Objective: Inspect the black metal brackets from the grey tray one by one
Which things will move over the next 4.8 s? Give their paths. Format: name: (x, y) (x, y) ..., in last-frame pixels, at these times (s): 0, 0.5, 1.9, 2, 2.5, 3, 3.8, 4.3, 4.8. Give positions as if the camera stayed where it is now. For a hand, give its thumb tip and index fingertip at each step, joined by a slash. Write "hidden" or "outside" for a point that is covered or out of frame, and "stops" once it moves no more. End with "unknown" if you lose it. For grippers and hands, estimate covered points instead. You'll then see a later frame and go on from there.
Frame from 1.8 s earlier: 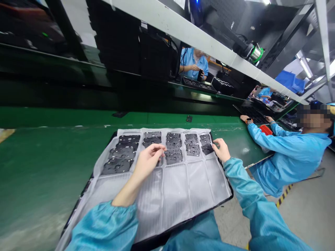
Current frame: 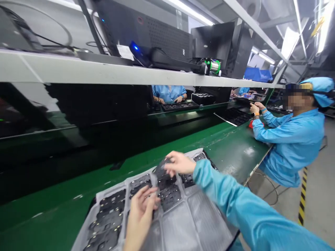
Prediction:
black metal bracket: (163, 168) (154, 202) (152, 200) (153, 201) (153, 201) (153, 200) (146, 198) (150, 199) (150, 200)
left hand: (157, 195)/(151, 187) (157, 194)/(159, 192) (157, 194)/(157, 195) (157, 194)/(157, 195) (157, 194)/(157, 196) (157, 194)/(156, 195) (147, 193)/(147, 194) (153, 194)/(152, 194) (154, 194)/(154, 195)
right hand: (166, 166)/(166, 159) (158, 186)/(158, 187) (164, 185)/(159, 185) (164, 184)/(159, 185) (164, 185)/(159, 185) (165, 186)/(158, 184) (164, 179)/(165, 175) (161, 186)/(161, 184) (161, 185)/(159, 186)

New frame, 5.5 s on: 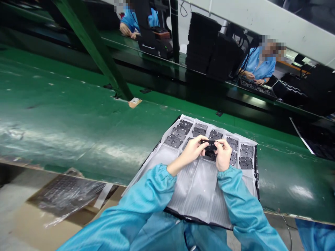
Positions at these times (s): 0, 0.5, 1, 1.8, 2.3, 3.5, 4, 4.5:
black metal bracket: (210, 146) (206, 143) (206, 143) (204, 140) (203, 142) stops
left hand: (209, 144)/(208, 142) (203, 137)/(203, 138) (201, 137)/(201, 138) (201, 140)/(202, 138) stops
right hand: (216, 142)/(215, 143) (211, 143)/(211, 144) stops

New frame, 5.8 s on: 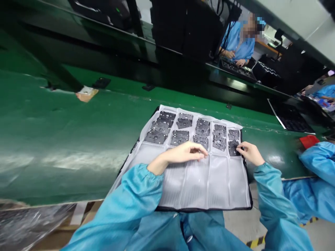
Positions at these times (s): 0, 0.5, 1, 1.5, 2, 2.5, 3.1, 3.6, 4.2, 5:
black metal bracket: (229, 106) (231, 100) (216, 110) (189, 130) (196, 130) (196, 129) (195, 127) (200, 128) (200, 129) (202, 128)
left hand: (204, 157)/(208, 157) (204, 154)/(207, 152) (205, 147)/(205, 143) (191, 127)/(190, 128) (194, 131)/(191, 130) (194, 131)/(191, 131) (192, 129)/(189, 127) (196, 131)/(192, 127) (195, 131)/(192, 129) (193, 130)/(193, 127)
right hand: (240, 148)/(240, 148) (227, 108)/(230, 102) unknown

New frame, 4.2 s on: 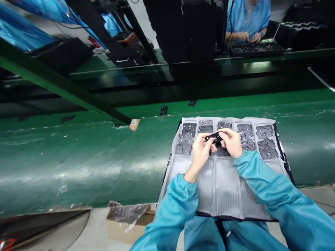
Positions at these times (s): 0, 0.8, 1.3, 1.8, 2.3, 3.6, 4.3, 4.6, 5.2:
black metal bracket: (215, 138) (217, 135) (210, 141) (209, 142) (209, 141) (208, 143) (260, 145) (273, 147) (277, 152)
left hand: (213, 138)/(210, 135) (210, 138)/(211, 134) (204, 136)/(205, 136) (202, 136)/(205, 137) (204, 138)/(205, 138) (201, 137)/(202, 137) (215, 146)/(217, 137) (216, 145)/(217, 140) (215, 144)/(216, 142)
right hand: (219, 132)/(217, 133) (223, 130)/(221, 130) (216, 138)/(214, 136) (215, 138)/(213, 137) (215, 138)/(214, 137) (213, 140)/(212, 139) (266, 146)/(265, 145) (279, 143)/(281, 145) (284, 149)/(286, 149)

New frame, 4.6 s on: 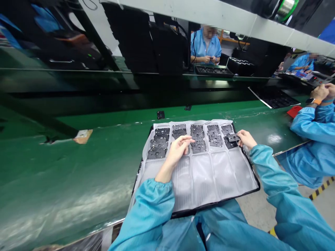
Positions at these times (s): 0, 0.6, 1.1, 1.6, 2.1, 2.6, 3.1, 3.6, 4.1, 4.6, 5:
black metal bracket: (233, 138) (236, 141) (209, 157) (209, 150) (217, 147) (219, 144) (220, 145) (220, 145) hidden hidden hidden
black metal bracket: (188, 107) (188, 107) (188, 107) (188, 107) (188, 107) (188, 107) (188, 107) (207, 101) (190, 130) (185, 131) (186, 132)
left hand: (190, 140)/(191, 138) (190, 140)/(190, 139) (206, 155)/(206, 150) (205, 148)/(206, 147) (214, 145)/(216, 144) (215, 143)/(217, 140) (202, 140)/(203, 137) (191, 138)/(192, 139) (190, 136)/(187, 132) (191, 137)/(188, 139) (192, 138)/(189, 140)
right hand: (237, 135)/(238, 136) (239, 137)/(241, 138) (218, 151)/(216, 149) (234, 139)/(229, 136) (234, 137)/(230, 136) (237, 150)/(233, 143) (219, 121)/(218, 120) (203, 110)/(205, 104) (190, 129)/(192, 128) (195, 131)/(193, 132) (198, 132)/(194, 132)

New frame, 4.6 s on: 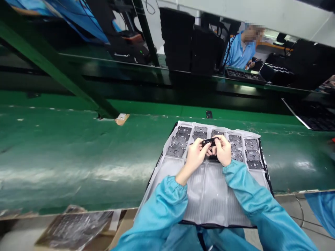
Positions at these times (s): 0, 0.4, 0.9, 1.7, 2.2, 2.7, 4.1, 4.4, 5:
black metal bracket: (209, 142) (211, 144) (212, 141) (205, 141) (216, 138) (215, 144) (215, 147) stops
left hand: (210, 145)/(207, 145) (211, 145)/(207, 147) (211, 146)/(207, 147) (209, 148)/(206, 146) (210, 144)/(209, 139) (208, 143)/(210, 141) stops
right hand: (216, 139)/(213, 139) (218, 140)/(214, 140) (218, 142)/(214, 138) (217, 141)/(216, 143) (227, 156)/(225, 152) (214, 146)/(216, 145) stops

